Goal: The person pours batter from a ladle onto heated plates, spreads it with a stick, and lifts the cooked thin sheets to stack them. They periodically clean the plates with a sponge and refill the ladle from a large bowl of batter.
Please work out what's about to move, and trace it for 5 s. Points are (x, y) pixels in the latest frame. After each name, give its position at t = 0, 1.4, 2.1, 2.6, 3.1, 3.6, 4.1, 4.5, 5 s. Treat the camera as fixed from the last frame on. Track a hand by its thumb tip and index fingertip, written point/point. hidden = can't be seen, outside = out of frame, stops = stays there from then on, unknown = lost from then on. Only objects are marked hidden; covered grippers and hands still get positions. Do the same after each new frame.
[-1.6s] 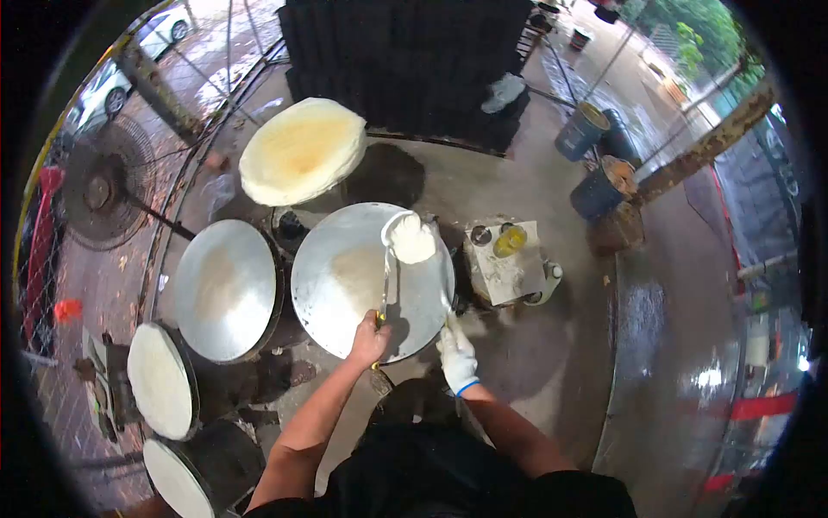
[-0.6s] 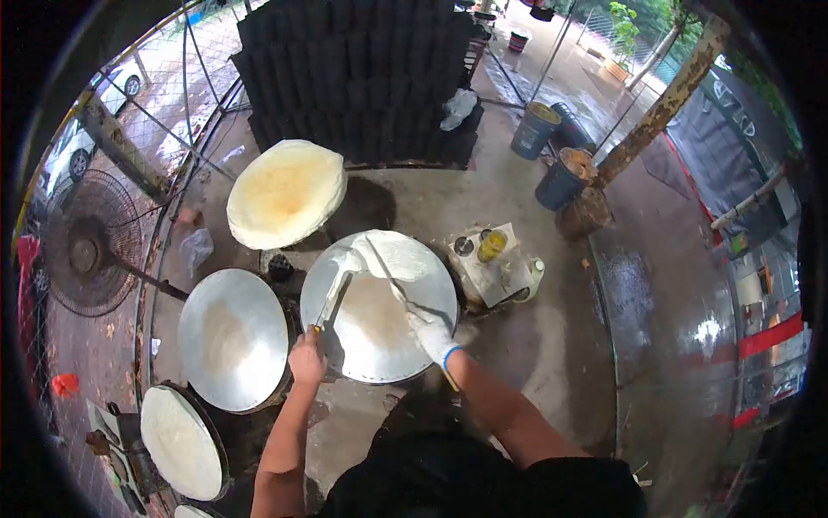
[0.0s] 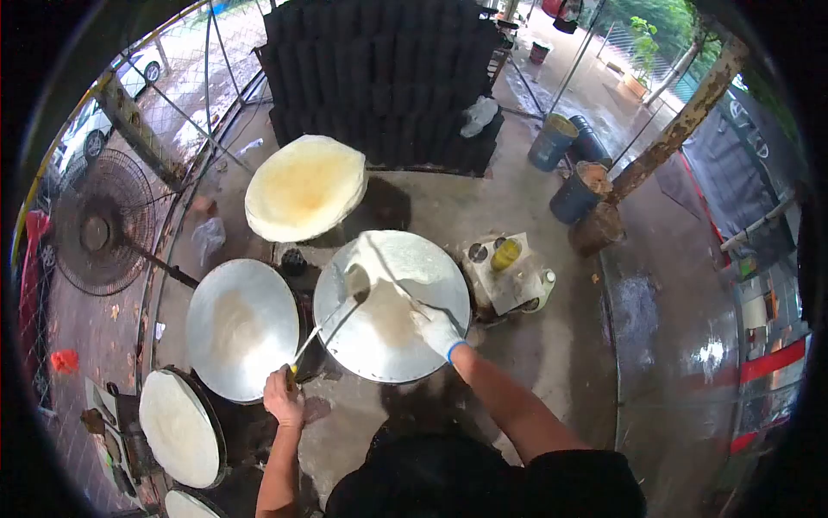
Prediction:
metal ladle with yellow handle: (320, 328) (300, 414) (317, 440) (353, 447) (335, 462) (300, 516) (320, 513) (379, 495) (449, 448)
long flat spreading stick: (397, 285) (384, 289) (397, 272) (416, 327) (461, 338) (383, 398) (414, 390) (455, 367) (465, 369)
left hand: (289, 383)/(287, 367) (349, 440)/(347, 436) (364, 460)/(362, 454) (391, 468)/(391, 463) (364, 496)/(366, 488) outside outside outside (471, 486)/(473, 478)
right hand: (421, 317)/(418, 311) (419, 299)/(414, 297) (419, 287)/(416, 289) (447, 306)/(442, 309) (476, 365)/(468, 362) (377, 422)/(378, 414) (418, 413)/(417, 411) (466, 391)/(463, 390) (494, 376)/(492, 374)

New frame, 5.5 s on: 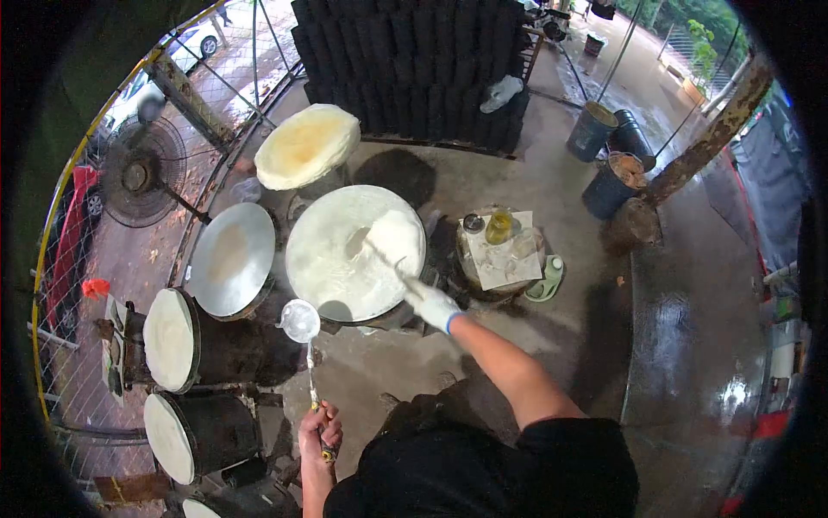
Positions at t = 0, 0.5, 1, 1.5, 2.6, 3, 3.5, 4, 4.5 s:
metal ladle with yellow handle: (310, 363) (312, 359) (333, 357) (334, 311) (247, 350) (184, 242) (217, 235) (203, 237) (188, 252)
long flat spreading stick: (399, 272) (417, 267) (390, 261) (399, 293) (360, 306) (273, 244) (241, 242) (230, 239) (224, 245)
left hand: (317, 409)/(322, 404) (313, 397)/(318, 396) (338, 392)/(338, 401) (356, 344)/(354, 347) (263, 374)/(262, 383) (192, 281)/(194, 284) (212, 271)/(209, 264) (194, 271)/(193, 264) (178, 288)/(176, 268)
right hand: (413, 291)/(412, 275) (412, 288)/(414, 279) (407, 270)/(402, 268) (413, 319)/(409, 315) (385, 319)/(380, 309) (279, 272)/(280, 269) (242, 270)/(251, 261) (230, 264)/(235, 256) (232, 267)/(233, 256)

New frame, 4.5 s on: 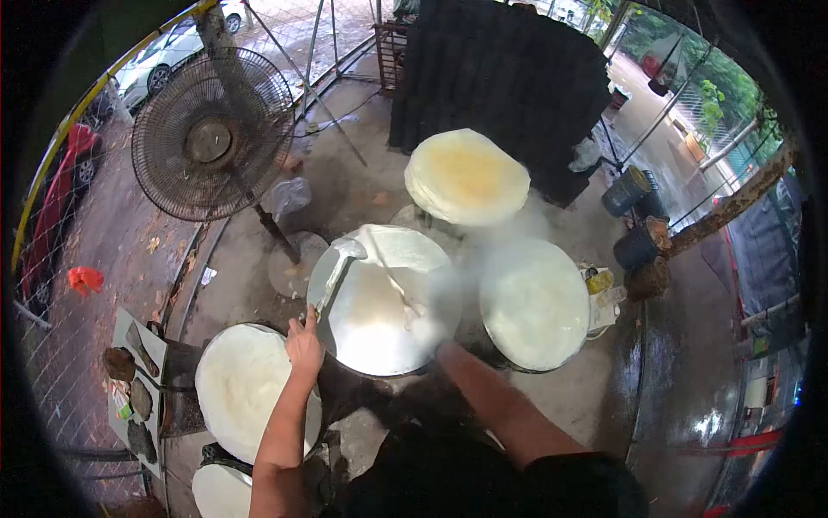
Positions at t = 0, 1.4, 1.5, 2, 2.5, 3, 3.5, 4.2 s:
metal ladle with yellow handle: (331, 285) (256, 366) (257, 385) (292, 463) (325, 469) (325, 482) outside outside
long flat spreading stick: (395, 282) (376, 304) (386, 311) (411, 267) (410, 274) (423, 336) (378, 396) (424, 376)
left hand: (308, 336)/(308, 308) (315, 413)/(318, 407) (322, 426)/(322, 421) (352, 480)/(347, 476) (381, 484)/(377, 480) (377, 507)/(375, 500) outside outside
right hand: (414, 314)/(411, 299) (414, 301)/(409, 299) (419, 295)/(413, 296) (430, 271)/(427, 278) (431, 278)/(424, 281) (459, 331)/(456, 334) (384, 415)/(380, 416) (424, 403)/(423, 405)

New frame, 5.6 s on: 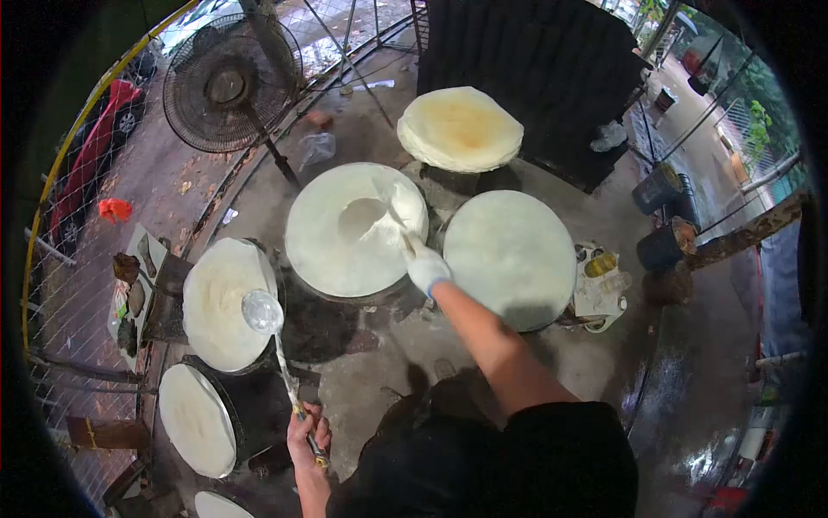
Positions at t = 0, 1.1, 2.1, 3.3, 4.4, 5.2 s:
metal ladle with yellow handle: (281, 356) (341, 340) (310, 295) outside (193, 474) outside
long flat spreading stick: (404, 233) (385, 232) (384, 264) (155, 374) (220, 249) hidden
thin round cooked sheet: (197, 420) (197, 420) (197, 420) (186, 427) (219, 309) outside
left hand: (309, 418)/(306, 407) (348, 382)/(357, 380) (330, 343)/(335, 343) outside (215, 498)/(215, 489) outside
right hand: (410, 251)/(416, 237) (406, 242)/(404, 241) (403, 290)/(397, 278) (167, 395)/(171, 390) (232, 273)/(235, 261) unknown

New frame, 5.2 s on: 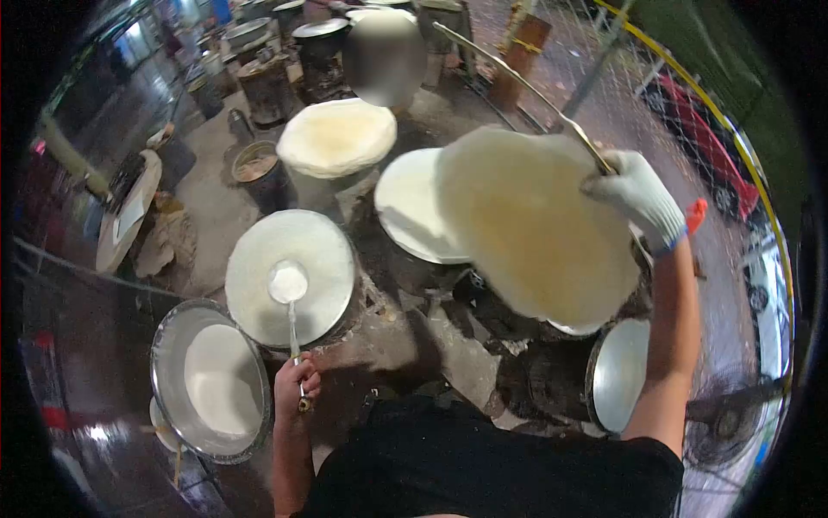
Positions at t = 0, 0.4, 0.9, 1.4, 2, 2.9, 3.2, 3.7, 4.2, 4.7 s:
metal ladle with yellow handle: (292, 321) (235, 355) (215, 347) (195, 380) (245, 434) (200, 394) (207, 398) (164, 391) (118, 388) (150, 394)
long flat spreading stick: (563, 119) (338, 29) (323, 156) (244, 213) (238, 405) (201, 371) (211, 374) (181, 375) (142, 355) (190, 351)
thin round cooked sheet: (537, 227) (357, 119) (336, 134) (348, 127) stops
left hand: (306, 360)/(308, 354) (251, 379)/(253, 373) (232, 370)/(236, 367) (208, 400)/(213, 391) (266, 452)/(265, 453) (218, 408)/(222, 411) (221, 412)/(223, 416) (175, 403)/(175, 416) (131, 407)/(134, 412) (182, 434)/(184, 430)
right hand: (589, 188)/(592, 187) (366, 58)/(372, 55) (337, 148)/(335, 145) (272, 218)/(261, 203) (246, 395)/(250, 393) (213, 369)/(213, 366) (219, 367)/(224, 366) (186, 380)/(191, 377) (153, 363)/(156, 355) (230, 370)/(225, 357)

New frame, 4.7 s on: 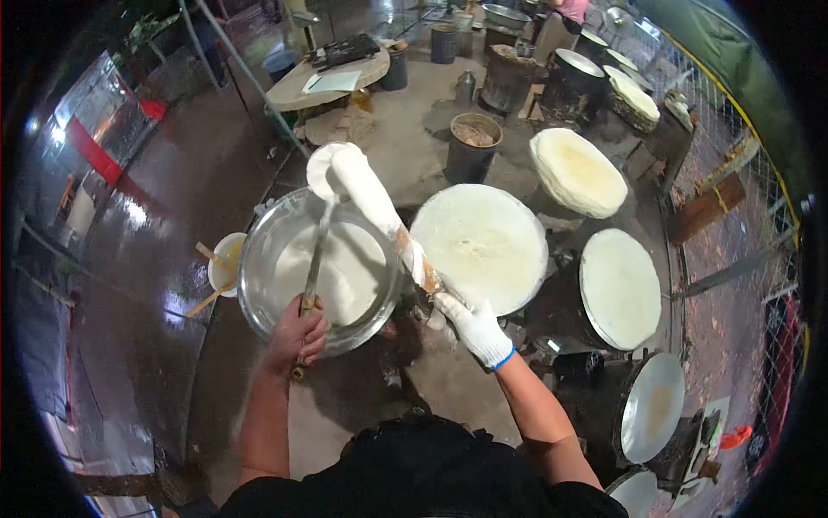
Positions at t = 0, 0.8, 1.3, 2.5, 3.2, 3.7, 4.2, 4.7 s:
metal ladle with yellow handle: (318, 246) (650, 487) outside (653, 508) (664, 488) (670, 481) (676, 467) (660, 459)
long flat spreading stick: (405, 246) (645, 498) outside outside outside outside outside outside
left hand: (321, 312)/(324, 310) (636, 490)/(636, 486) outside (653, 487)/(658, 491) (668, 459)/(670, 469) (661, 467)/(667, 468) (654, 476)/(654, 475) (634, 472)/(635, 468)
right hand: (442, 298)/(436, 280) outside/(626, 512) outside outside outside outside outside outside

